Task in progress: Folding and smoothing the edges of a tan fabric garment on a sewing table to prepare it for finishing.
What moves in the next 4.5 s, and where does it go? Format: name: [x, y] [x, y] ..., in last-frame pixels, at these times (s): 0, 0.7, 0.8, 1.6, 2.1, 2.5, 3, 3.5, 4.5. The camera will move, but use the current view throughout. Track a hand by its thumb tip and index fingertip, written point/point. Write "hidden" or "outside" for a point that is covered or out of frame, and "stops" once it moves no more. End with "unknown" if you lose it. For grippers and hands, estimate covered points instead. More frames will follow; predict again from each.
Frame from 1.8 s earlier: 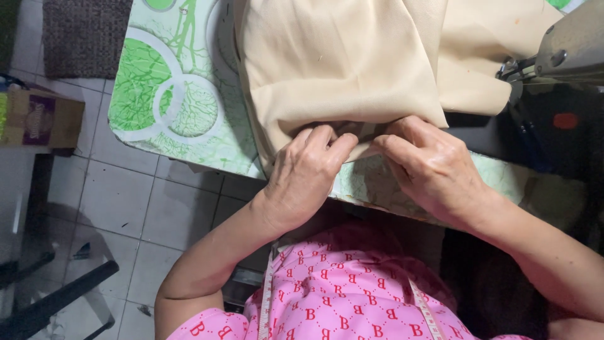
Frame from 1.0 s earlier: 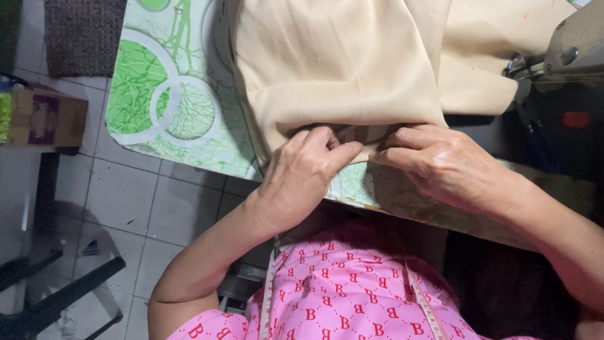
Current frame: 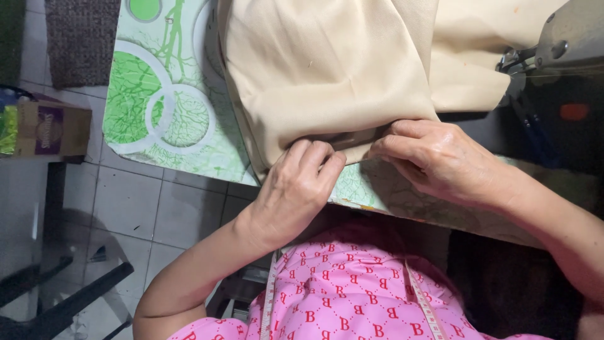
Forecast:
tan fabric shorts: [354, 68] [354, 67] [354, 66] [362, 52] [365, 46] [354, 22] [336, 1] [270, 30] [286, 108]
left hand: [327, 160]/[336, 161] [336, 162]/[337, 164] [331, 159]/[332, 167] [328, 147]/[333, 139] [304, 127]/[306, 117] [277, 103]/[284, 99] [241, 102]/[269, 105] [142, 47]/[114, 54] [131, 113]/[129, 83]
right hand: [388, 154]/[377, 157] [389, 146]/[375, 145] [389, 145]/[376, 143] [392, 125]/[383, 120] [415, 133]/[406, 130] [434, 161]/[423, 159] [378, 129]/[363, 110] outside [359, 43]/[357, 52]

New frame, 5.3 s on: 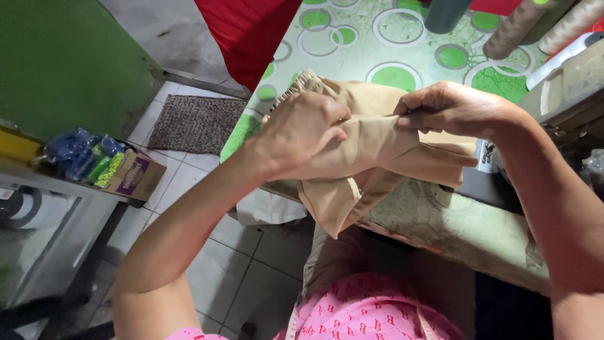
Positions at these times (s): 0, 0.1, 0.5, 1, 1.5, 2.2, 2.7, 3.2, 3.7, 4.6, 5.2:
tan fabric shorts: [368, 151] [366, 152] [365, 152] [360, 152] [358, 152] [356, 151] [361, 151] [365, 149] [359, 132] [343, 138] [356, 121]
left hand: [346, 141]/[343, 125] [347, 137]/[347, 122] [347, 140]/[344, 134] [345, 169]/[345, 157] [362, 157]/[326, 160] [338, 174]/[323, 162] [339, 172]/[347, 166] [341, 172]/[354, 170] [324, 117]/[331, 116] [331, 105]/[340, 91] [307, 95]/[326, 86]
right hand: [399, 126]/[404, 135] [401, 126]/[401, 134] [400, 130]/[403, 139] [403, 157]/[396, 153] [399, 165]/[399, 162] [412, 156]/[400, 137] [348, 223]/[347, 219] [331, 215]/[350, 201] [363, 153]/[364, 147] [354, 129]/[343, 126] [352, 173]/[347, 175]

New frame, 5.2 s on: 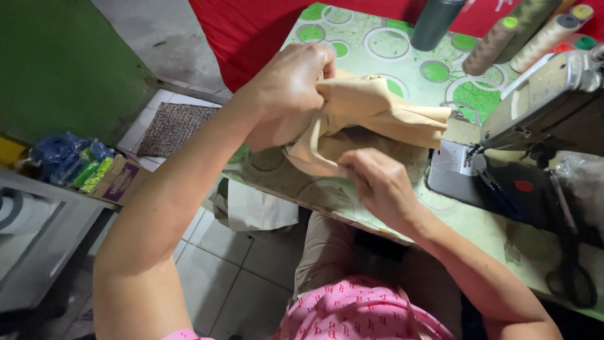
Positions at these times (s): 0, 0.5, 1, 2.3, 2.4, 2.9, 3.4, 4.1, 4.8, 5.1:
tan fabric shorts: [351, 121] [335, 127] [333, 102] [319, 131] [332, 149] [333, 143] [325, 151] [325, 144] [329, 142] [331, 141]
left hand: [308, 95]/[325, 87] [340, 95]/[341, 94] [277, 73]/[307, 68] [321, 15]/[322, 25] [342, 49]/[353, 53] [240, 94]/[249, 123] [271, 112]/[267, 102] [265, 108]/[258, 114] [347, 179]/[343, 146] [352, 194]/[347, 156]
right hand: [349, 166]/[343, 168] [337, 120]/[343, 112] [352, 133]/[349, 110] [389, 141]/[390, 122] [390, 158]/[392, 143] [401, 89]/[401, 83] [378, 117]/[382, 106] [361, 77]/[368, 80] [363, 83]/[365, 87] [386, 102]/[390, 89]

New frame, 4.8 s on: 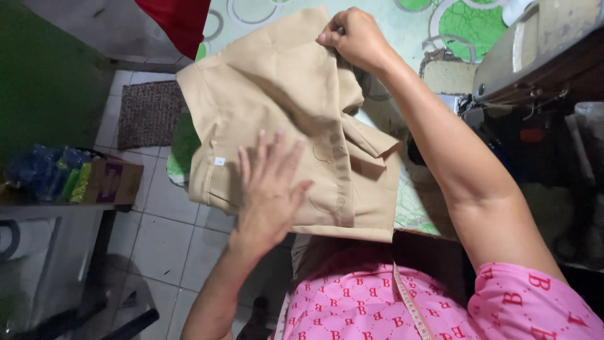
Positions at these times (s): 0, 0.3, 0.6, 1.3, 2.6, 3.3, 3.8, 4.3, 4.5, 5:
tan fabric shorts: [288, 132] [288, 134] [291, 137] [289, 131] [303, 132] [302, 131] [302, 129] [305, 129] [305, 129] [300, 123]
left hand: [313, 181]/[302, 140] [325, 192]/[310, 149] [333, 214]/[341, 206] [347, 220]/[352, 218] [324, 95]/[322, 86] [336, 87]/[339, 71] [356, 86]/[346, 77] [345, 66]/[348, 43] [332, 99]/[334, 89] [355, 156]/[354, 108]
right hand: [320, 38]/[325, 43] [348, 69]/[350, 48] [390, 181]/[386, 173] [372, 225]/[372, 216] [356, 106]/[357, 88] [379, 102]/[382, 82] [357, 150]/[376, 133] [373, 140]/[377, 134] [373, 129]/[372, 108] [370, 141]/[357, 107]

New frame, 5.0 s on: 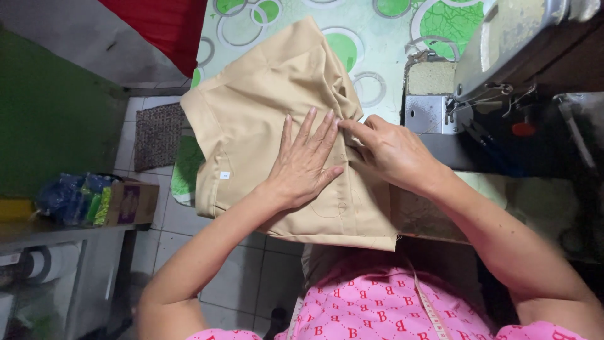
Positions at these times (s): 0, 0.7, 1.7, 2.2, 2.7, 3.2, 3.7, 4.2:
tan fabric shorts: [288, 142] [283, 148] [293, 162] [290, 163] [284, 162] [280, 160] [291, 160] [296, 159]
left hand: [345, 169]/[339, 122] [250, 143]/[222, 112] [257, 151]/[225, 117] stops
right hand: [357, 153]/[342, 122] [303, 144]/[300, 102] [333, 107]/[325, 89] [321, 121]/[319, 120] [303, 152]/[301, 147] [292, 161]/[286, 154] [335, 78]/[325, 79] [323, 119]/[338, 97]

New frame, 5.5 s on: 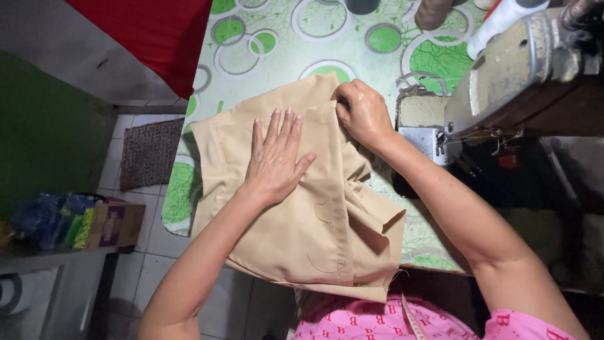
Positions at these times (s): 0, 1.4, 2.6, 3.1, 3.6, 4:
left hand: [316, 154]/[300, 118] [325, 115]/[330, 99] [326, 101]/[331, 99] [323, 135]/[330, 112] [312, 138]/[330, 118] [325, 124]/[325, 113]
right hand: [340, 104]/[336, 99] [354, 160]/[356, 158] [340, 193]/[342, 190] [341, 189]/[340, 179] [338, 187]/[338, 173] [336, 188]/[327, 161]

